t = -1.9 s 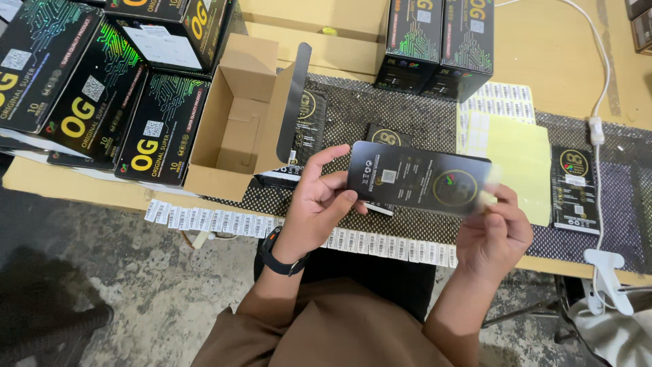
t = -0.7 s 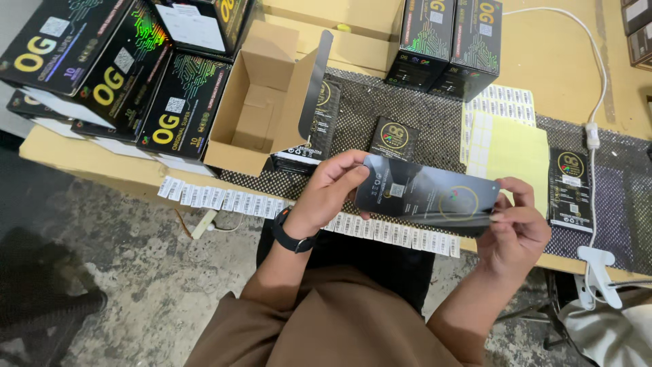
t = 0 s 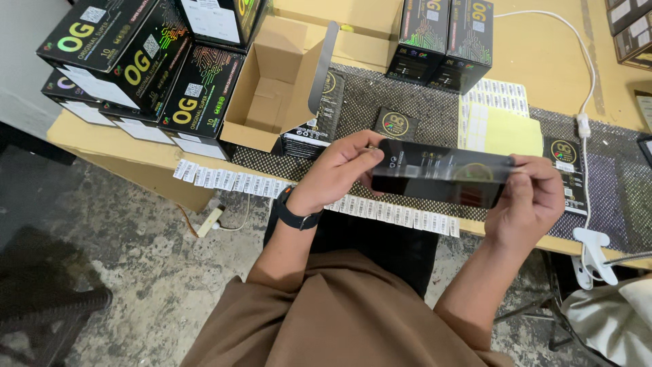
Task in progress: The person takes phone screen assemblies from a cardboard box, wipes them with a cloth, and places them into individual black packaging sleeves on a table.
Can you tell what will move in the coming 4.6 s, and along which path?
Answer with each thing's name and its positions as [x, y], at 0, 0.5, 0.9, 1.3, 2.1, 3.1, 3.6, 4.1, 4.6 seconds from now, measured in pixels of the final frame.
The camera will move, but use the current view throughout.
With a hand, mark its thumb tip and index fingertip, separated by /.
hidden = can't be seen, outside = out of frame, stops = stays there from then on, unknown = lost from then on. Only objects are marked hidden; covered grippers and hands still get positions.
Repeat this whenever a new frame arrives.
phone screen assembly: [440, 175] [440, 185] [431, 189] [431, 180] [426, 104] [423, 90] [423, 100] [431, 106] [435, 108]
left hand: [383, 153]/[390, 153] [386, 164]/[380, 171] [387, 169]/[381, 174] [373, 154]/[370, 162] [376, 138]/[376, 123] [393, 153]/[374, 128] [406, 156]/[384, 133] [410, 156]/[394, 126] [409, 162]/[398, 131]
right hand: [520, 172]/[521, 173] [532, 162]/[531, 166] [542, 191]/[540, 196] [517, 214]/[516, 212] [462, 188]/[447, 155] [482, 125]/[466, 109] [405, 155]/[410, 135] [425, 144]/[416, 135] [450, 136]/[439, 114]

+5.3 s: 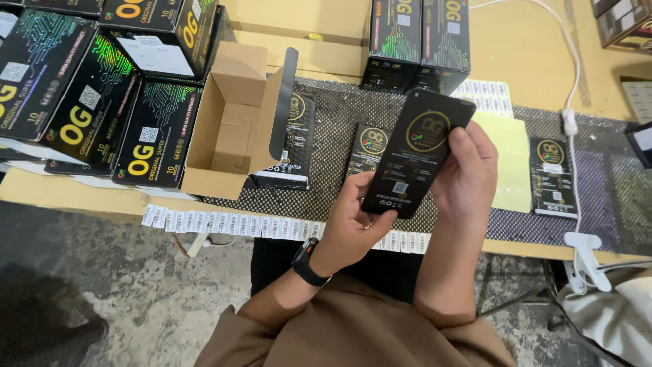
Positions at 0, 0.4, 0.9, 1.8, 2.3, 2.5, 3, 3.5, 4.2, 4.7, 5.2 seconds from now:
phone screen assembly: [418, 153] [419, 168] [427, 186] [410, 161] [376, 130] [385, 122] [354, 118] [371, 147] [375, 160] [371, 160] [371, 174]
white barcode sticker: [442, 244] [442, 244] [442, 244] [442, 244] [442, 244] [442, 244] [442, 244] [442, 244] [441, 241] [527, 210] [398, 173]
left hand: [393, 212]/[378, 174] [397, 219]/[391, 185] [401, 235]/[400, 199] [389, 205]/[387, 177] [365, 177]/[358, 149] [371, 174]/[363, 145] [361, 173]/[371, 139] [362, 227]/[382, 168] [367, 234]/[384, 182] [356, 226]/[380, 172] [360, 238]/[383, 209]
right hand: [457, 130]/[446, 124] [476, 133]/[454, 126] [493, 137]/[472, 126] [450, 120]/[430, 115] [393, 187]/[384, 161] [382, 180]/[381, 157] [351, 192]/[369, 161] [461, 260]/[462, 239] [460, 260]/[446, 247] [538, 240]/[522, 222] [386, 184]/[412, 168]

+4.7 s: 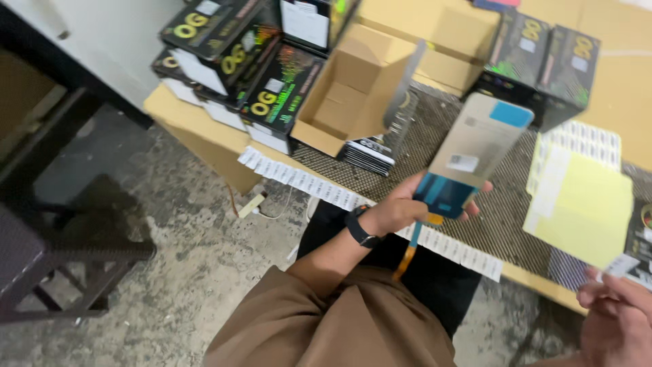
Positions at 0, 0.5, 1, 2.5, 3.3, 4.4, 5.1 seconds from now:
phone screen assembly: [474, 155] [471, 168] [474, 160] [482, 185] [470, 177] [524, 221] [536, 227]
black OG packaging sleeve: [436, 167] [436, 167] [436, 167] [436, 167] [436, 167] [436, 167] [460, 182]
white barcode sticker: [619, 265] [503, 170] [469, 163] [478, 177] [461, 167] hidden hidden
left hand: [439, 212]/[477, 171] [440, 224]/[470, 206] [429, 233]/[456, 202] [451, 247]/[485, 234] [441, 240]/[474, 208] [483, 233]/[488, 194] [428, 209]/[450, 198]
right hand: [623, 302]/[608, 277] [485, 179]/[520, 169] [458, 160]/[480, 155] [459, 175]/[577, 125] [495, 200]/[570, 171] [496, 238]/[503, 222] [504, 242]/[523, 235]

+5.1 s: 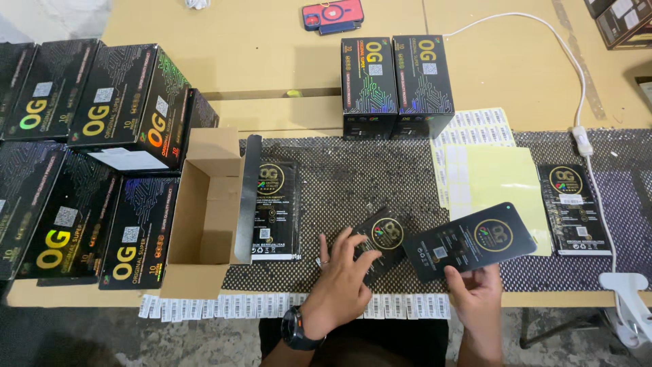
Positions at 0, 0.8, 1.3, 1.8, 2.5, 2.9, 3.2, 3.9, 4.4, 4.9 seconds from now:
phone screen assembly: [470, 242] [526, 258] [480, 268] [443, 230] hidden hidden hidden hidden hidden hidden
black OG packaging sleeve: [377, 243] [389, 275] [406, 298] [437, 267] [504, 208] [485, 206] [486, 209] stops
black OG packaging sleeve: [273, 209] [273, 209] [273, 209] [273, 209] [273, 209] [273, 209] [273, 209] [280, 223] [372, 281] [389, 271]
left hand: [360, 280]/[377, 257] [378, 294]/[385, 253] [394, 319]/[402, 264] [445, 305]/[410, 230] [401, 292]/[399, 250] [360, 296]/[361, 262] [317, 294]/[305, 256] [284, 279]/[277, 256] [340, 304]/[335, 300] [365, 302]/[361, 256]
right hand: [448, 270]/[462, 253] [508, 288]/[535, 254] [453, 302]/[477, 267] [426, 334]/[439, 261] [515, 235]/[536, 204] [466, 242]/[507, 206] [471, 241]/[504, 212] [489, 241]/[508, 222] [445, 274]/[442, 255] [439, 269]/[439, 263]

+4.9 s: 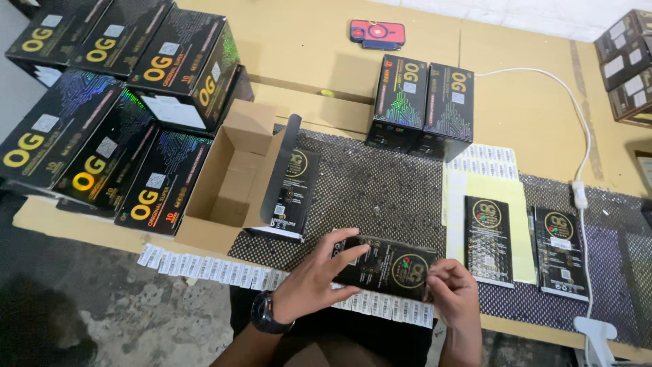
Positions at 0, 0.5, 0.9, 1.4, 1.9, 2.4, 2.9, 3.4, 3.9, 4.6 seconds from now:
black OG packaging sleeve: [387, 267] [387, 277] [367, 260] [377, 226] [382, 226] [351, 218] [332, 228] [332, 228] hidden hidden
phone screen assembly: hidden hidden [440, 279] [492, 265] [489, 259] [481, 262] [426, 307] [395, 207] [364, 187] [357, 196]
left hand: [360, 291]/[367, 245] [359, 298]/[367, 258] [346, 289]/[340, 253] [369, 304]/[370, 246] [368, 296]/[378, 250] [359, 289]/[367, 247] [359, 284]/[402, 272] [370, 284]/[365, 188] [350, 266]/[327, 178] [346, 251]/[332, 179]
right hand: [431, 279]/[432, 274] [416, 290]/[402, 279] [467, 291]/[461, 294] [525, 298]/[514, 277] [524, 293]/[513, 275] [519, 295]/[509, 277] [469, 292]/[463, 303] [440, 288]/[407, 274] [366, 268]/[365, 262] [373, 266]/[375, 285]

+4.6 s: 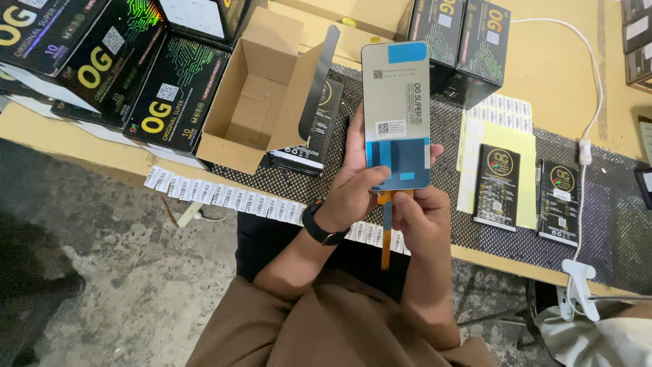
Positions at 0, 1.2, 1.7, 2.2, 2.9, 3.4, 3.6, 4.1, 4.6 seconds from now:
phone screen assembly: [396, 117] [394, 121] [393, 120] [393, 123] [390, 123] [391, 124] [390, 123] [393, 129] [388, 130]
right hand: [399, 194]/[397, 214] [378, 203]/[379, 199] [376, 207]/[377, 199] [375, 200]/[384, 216] [367, 198]/[369, 211] [370, 197]/[376, 207] [370, 195]/[371, 201] [395, 200]/[384, 216] [390, 201]/[379, 222]

